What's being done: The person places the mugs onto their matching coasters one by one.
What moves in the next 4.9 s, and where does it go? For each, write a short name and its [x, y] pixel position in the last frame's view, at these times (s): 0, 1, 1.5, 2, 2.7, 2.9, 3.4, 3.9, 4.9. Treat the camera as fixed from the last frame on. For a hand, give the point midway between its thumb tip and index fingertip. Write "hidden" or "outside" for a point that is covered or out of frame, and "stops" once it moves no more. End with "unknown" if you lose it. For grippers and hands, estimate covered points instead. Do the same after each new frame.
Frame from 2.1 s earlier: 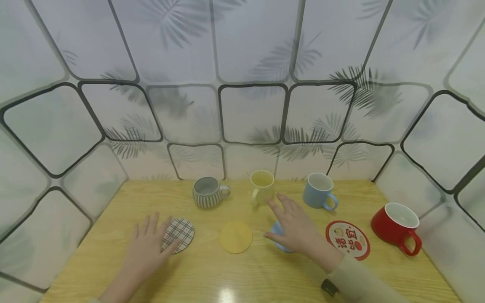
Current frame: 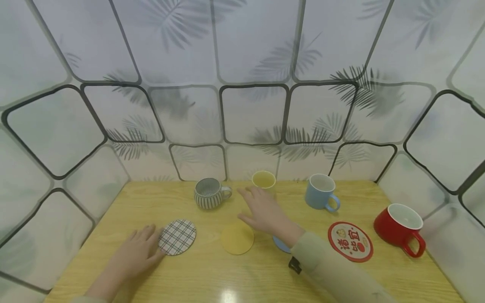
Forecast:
right hand: [238, 201] [230, 197] [227, 194] [227, 191] [227, 188] [226, 188] [226, 192] [224, 196] [220, 203]

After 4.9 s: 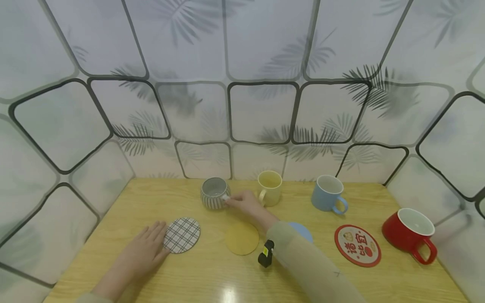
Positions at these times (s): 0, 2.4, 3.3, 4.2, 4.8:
gray striped mug: [216, 194] [205, 206] [192, 217] [182, 229] [181, 230]
right hand: [225, 202] [206, 218] [192, 232] [178, 249] [173, 251]

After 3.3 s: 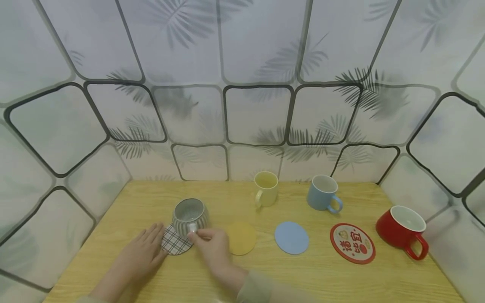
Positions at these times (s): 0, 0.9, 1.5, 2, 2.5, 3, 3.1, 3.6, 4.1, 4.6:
gray striped mug: [190, 218] [181, 229] stops
right hand: [190, 233] [176, 249] [171, 252] [167, 251] [167, 251] [166, 251] [166, 251] [166, 252] [172, 249] [177, 246]

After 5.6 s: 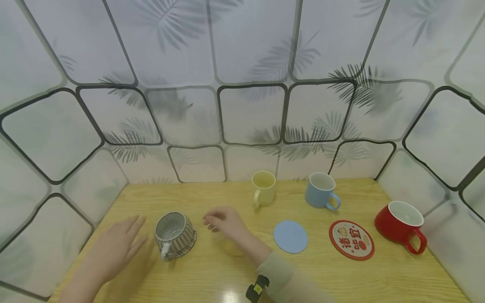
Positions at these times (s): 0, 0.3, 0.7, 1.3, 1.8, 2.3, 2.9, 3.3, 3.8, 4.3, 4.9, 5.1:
left hand: [146, 228] [147, 225] [155, 224] [173, 227] [188, 231] [201, 234] [214, 241] [219, 245] [220, 246] [221, 242] [226, 239] unknown
right hand: [205, 217] [214, 210] [225, 202] [239, 194] [251, 193] [260, 194] [267, 198] [267, 200] [266, 201] [262, 201] [261, 199] [259, 199]

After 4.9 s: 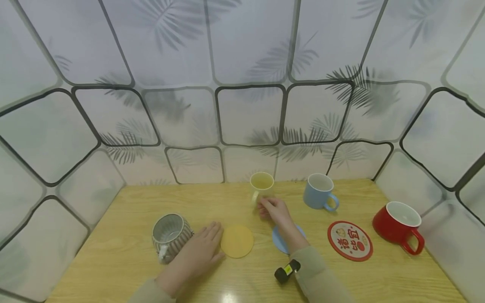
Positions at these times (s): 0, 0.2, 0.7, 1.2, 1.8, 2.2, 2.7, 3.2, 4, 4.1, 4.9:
yellow mug: [261, 188] [261, 188] [261, 188] [262, 187] [262, 186] [262, 186] [262, 188] [263, 190] [263, 193] [263, 194] [257, 201]
right hand: [259, 200] [258, 200] [256, 198] [252, 199] [250, 199] [251, 200] [252, 202] [253, 202] [254, 207] [254, 208] [250, 217]

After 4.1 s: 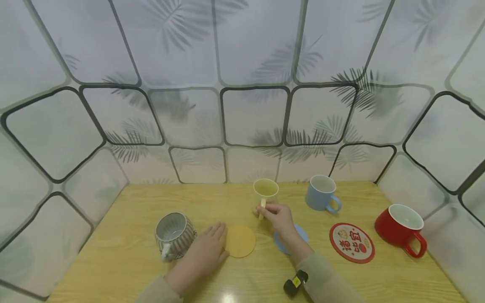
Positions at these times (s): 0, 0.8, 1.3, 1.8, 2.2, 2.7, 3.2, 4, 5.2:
yellow mug: [266, 194] [261, 201] [256, 208] [251, 214] [247, 218] [243, 221] [240, 223] stops
right hand: [257, 208] [253, 217] [250, 225] [245, 233] [242, 238] [238, 241] [236, 245] [231, 248] [232, 252]

